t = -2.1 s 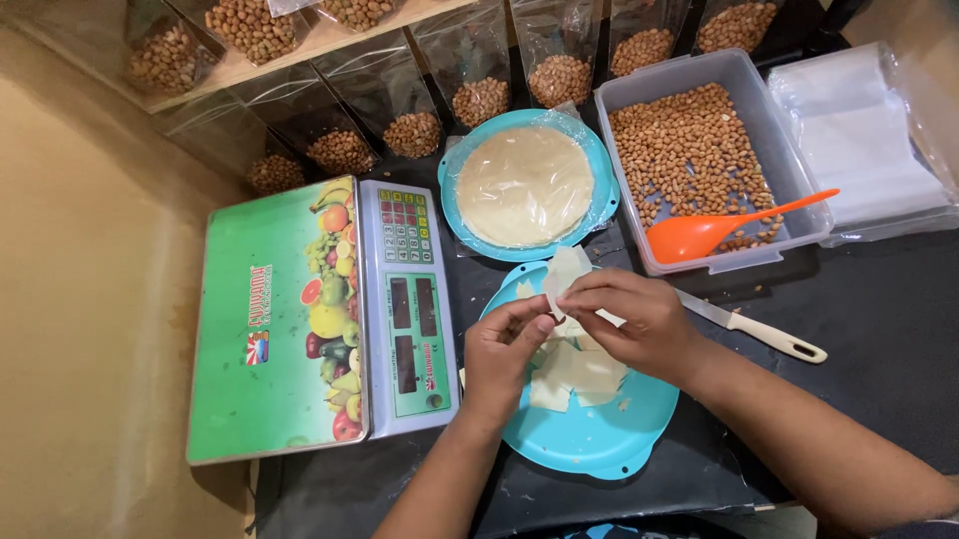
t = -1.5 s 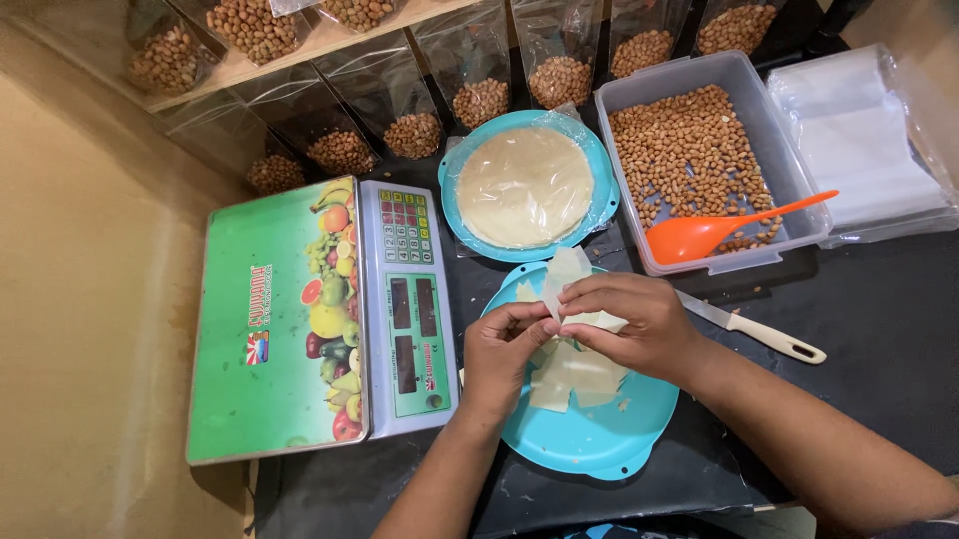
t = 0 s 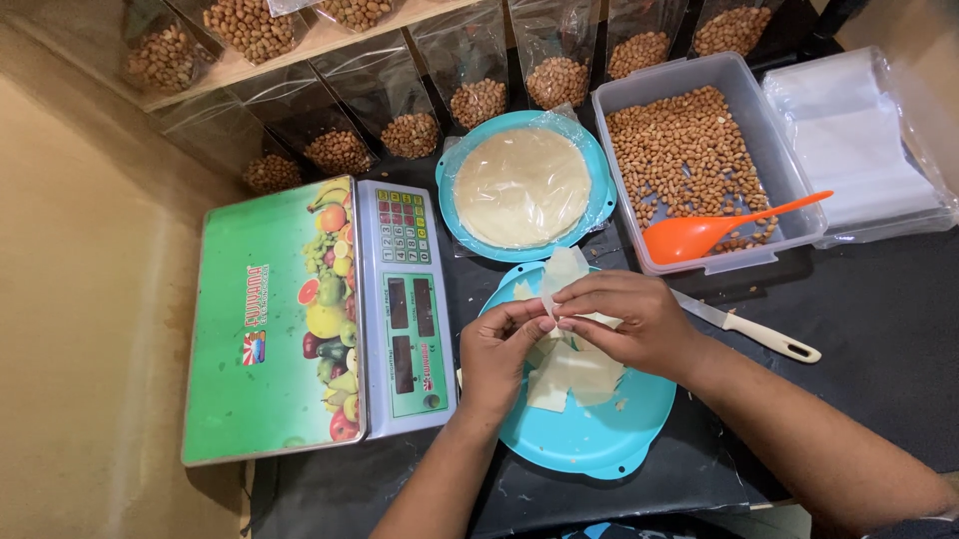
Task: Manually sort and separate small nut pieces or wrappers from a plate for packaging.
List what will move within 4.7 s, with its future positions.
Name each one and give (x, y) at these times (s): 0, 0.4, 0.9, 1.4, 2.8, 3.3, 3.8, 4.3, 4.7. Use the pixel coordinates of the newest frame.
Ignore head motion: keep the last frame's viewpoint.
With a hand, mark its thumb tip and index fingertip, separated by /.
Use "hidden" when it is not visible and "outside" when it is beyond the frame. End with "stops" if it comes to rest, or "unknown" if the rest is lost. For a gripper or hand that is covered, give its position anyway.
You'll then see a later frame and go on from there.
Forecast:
thin pale wrapper piece: (550, 305) (550, 306) (551, 301) (545, 299) (560, 297) (557, 287) (554, 293) (565, 305) (564, 305)
left hand: (548, 323)/(547, 306) (551, 324)/(549, 301) (545, 315)/(545, 290) (541, 316)/(538, 289) (555, 316)/(551, 288) (553, 313)/(546, 279) (551, 315)/(538, 287) (571, 322)/(550, 283) (574, 331)/(564, 295)
right hand: (568, 327)/(562, 309) (568, 322)/(562, 309) (565, 319)/(562, 300) (558, 320)/(559, 304) (568, 319)/(569, 309) (570, 311)/(570, 303) (568, 312)/(570, 304) (574, 308)/(579, 300) (572, 320)/(575, 313)

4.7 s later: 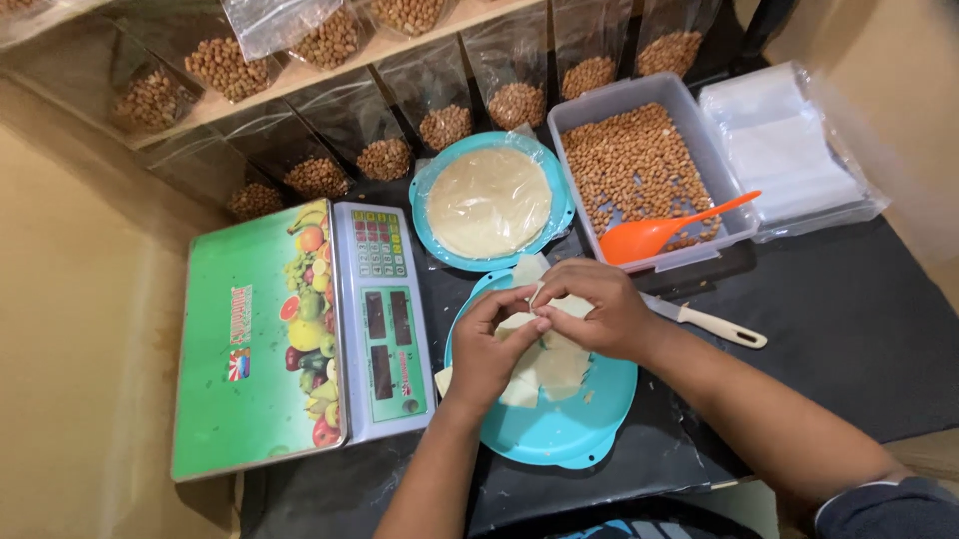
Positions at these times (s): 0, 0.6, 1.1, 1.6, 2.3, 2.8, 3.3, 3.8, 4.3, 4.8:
thin pale wrapper piece: (535, 298) (524, 296) (488, 291) hidden hidden hidden hidden hidden hidden hidden
thin translucent wrapper piece: hidden (542, 292) (569, 262) (564, 272) hidden hidden hidden hidden hidden hidden
small stack of square wrapper pieces: hidden hidden hidden hidden (516, 313) (516, 313) (516, 313) (514, 302) (514, 300) (519, 292)
left hand: (545, 323)/(534, 289) (506, 301)/(509, 306) (471, 296)/(478, 298) (536, 342)/(532, 342) (521, 353)/(491, 297) (517, 346)/(499, 306) (513, 339)/(495, 299) (515, 335)/(492, 295) (517, 328)/(491, 287) (509, 319)/(497, 283)
right hand: (543, 312)/(545, 304) (560, 285)/(555, 284) (596, 255)/(590, 256) (588, 269)/(582, 270) (547, 344)/(525, 314) (544, 342)/(534, 310) (541, 341)/(531, 311) (535, 332)/(522, 306) (533, 318)/(520, 290) (544, 306)/(529, 285)

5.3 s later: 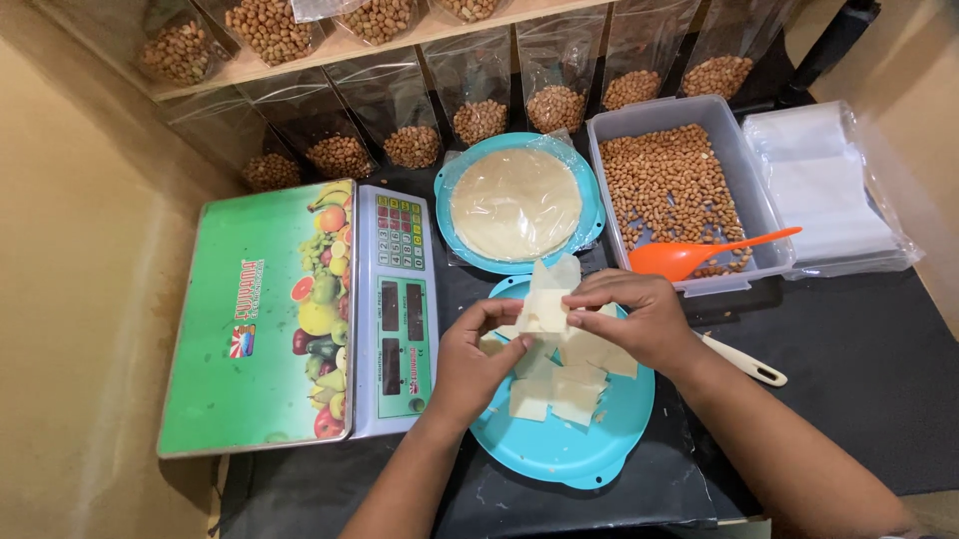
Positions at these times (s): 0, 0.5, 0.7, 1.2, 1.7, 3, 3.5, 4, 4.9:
left hand: (531, 340)/(521, 308) (543, 337)/(538, 300) (534, 328)/(533, 307) (545, 325)/(538, 292) (542, 318)/(544, 299) (542, 325)/(542, 313) (541, 324)/(541, 311) (528, 314)/(531, 312) (538, 322)/(530, 312)
right hand: (574, 322)/(568, 301) (573, 315)/(578, 302) (558, 325)/(559, 292) (553, 325)/(559, 293) (562, 318)/(566, 287) (557, 328)/(569, 296) (566, 316)/(568, 301) (584, 300)/(587, 296) (558, 332)/(566, 305)

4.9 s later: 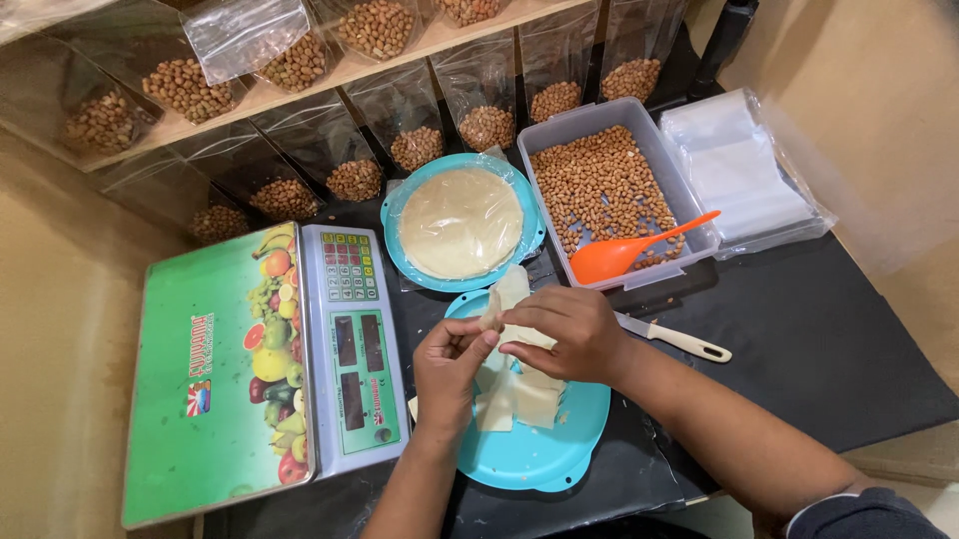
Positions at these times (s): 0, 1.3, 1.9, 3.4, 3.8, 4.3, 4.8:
small stack of square wrapper pieces: (493, 314) (496, 319) (494, 317) (487, 342) (489, 325) (495, 337) (504, 334)
left hand: (492, 336)/(485, 328) (494, 339)/(491, 328) (493, 338)/(490, 329) (484, 352)/(475, 346) (481, 340)/(476, 332) (492, 346)/(485, 339) (505, 346)/(498, 340)

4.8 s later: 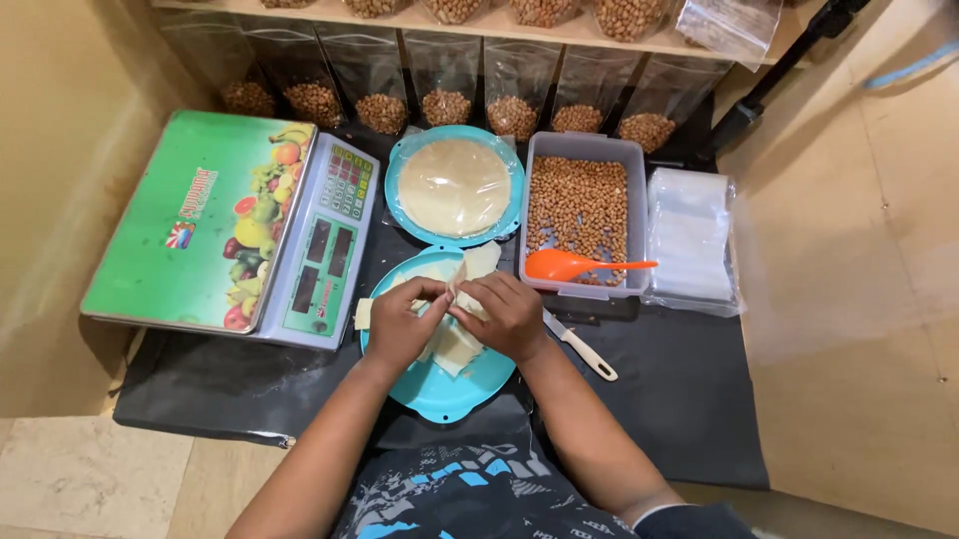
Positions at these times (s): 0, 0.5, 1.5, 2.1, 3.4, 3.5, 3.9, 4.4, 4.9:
small stack of square wrapper pieces: (453, 287) (456, 289) (436, 284) (403, 262) (461, 277) (462, 279) (465, 284) (465, 284) (465, 293)
left hand: (449, 298)/(446, 292) (452, 300)/(449, 295) (422, 285)/(420, 285) (388, 261)/(383, 261) (454, 298)/(455, 275) (457, 301)/(458, 282) (459, 307)/(464, 279) (458, 305)/(462, 282) (456, 300)/(457, 281)
right hand: (454, 304)/(463, 283) (455, 298)/(460, 289) (508, 302)/(509, 298) (518, 298)/(519, 297) (466, 301)/(466, 285) (463, 305)/(468, 282) (460, 306)/(472, 283) (467, 310)/(474, 286) (494, 300)/(499, 283)

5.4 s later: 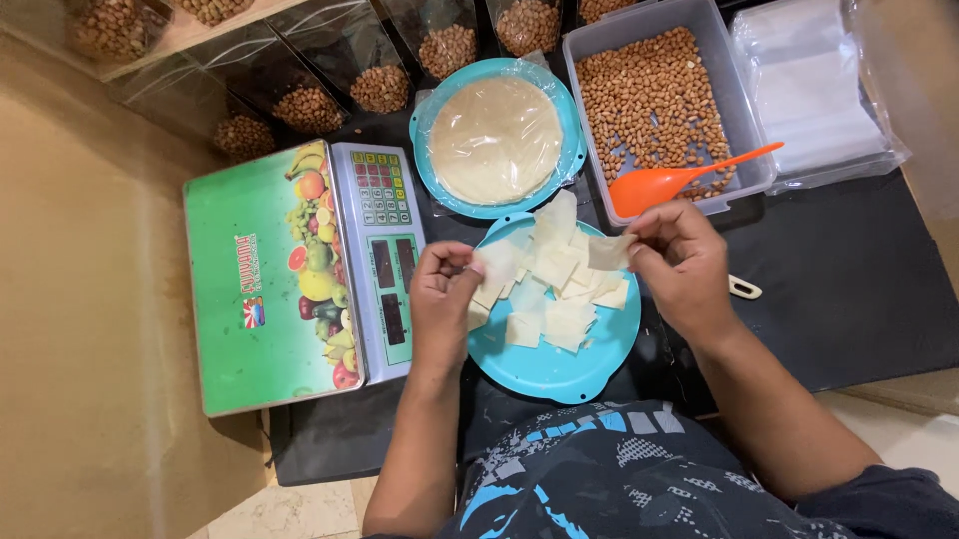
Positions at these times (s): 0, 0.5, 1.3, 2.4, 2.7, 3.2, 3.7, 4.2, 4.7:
thin translucent wrapper piece: (608, 252) (584, 267) hidden hidden hidden hidden hidden hidden hidden
small stack of square wrapper pieces: (554, 266) hidden hidden (545, 279) (599, 231) (626, 219) (626, 221) (543, 301) (479, 283)
thin translucent wrapper piece: hidden hidden hidden hidden (499, 234) (507, 245) (517, 256) stops
left hand: (479, 266)/(467, 251) (527, 294)/(526, 261) (521, 287)/(512, 259) (532, 286)/(538, 285) (488, 270)/(487, 258) (487, 266)/(487, 252) (487, 275)/(478, 247) (543, 302)/(544, 296) (473, 279)/(472, 278)
right hand: (633, 247)/(638, 229) (603, 250)/(600, 218) (556, 314)/(537, 281) (558, 301)/(556, 266) (620, 239)/(622, 231) (643, 225)/(643, 212) (644, 227)/(644, 210) (565, 314)/(553, 289) (639, 231)/(643, 211)

